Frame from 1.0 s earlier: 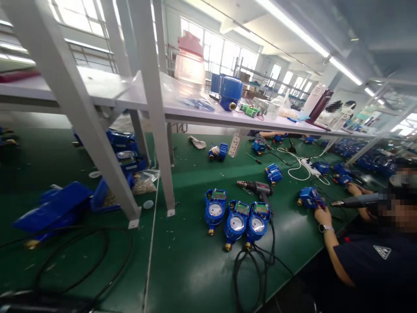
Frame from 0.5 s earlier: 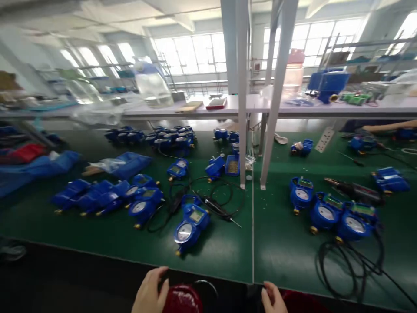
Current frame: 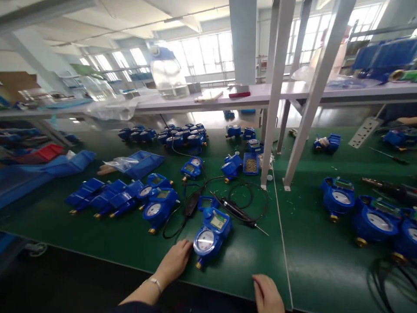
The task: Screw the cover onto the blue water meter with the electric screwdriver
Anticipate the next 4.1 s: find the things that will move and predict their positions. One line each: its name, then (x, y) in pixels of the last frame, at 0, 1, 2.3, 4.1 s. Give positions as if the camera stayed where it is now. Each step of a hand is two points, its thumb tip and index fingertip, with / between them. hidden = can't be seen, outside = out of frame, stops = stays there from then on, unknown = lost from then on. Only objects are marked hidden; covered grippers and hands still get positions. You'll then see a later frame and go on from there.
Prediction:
blue water meter: (210, 235) (207, 234) (214, 243) (217, 245)
black electric screwdriver: (238, 213) (246, 202) (187, 220) hidden
left hand: (195, 250)/(194, 247) (209, 233)/(213, 217) (213, 246)/(223, 227) (208, 260)/(217, 242)

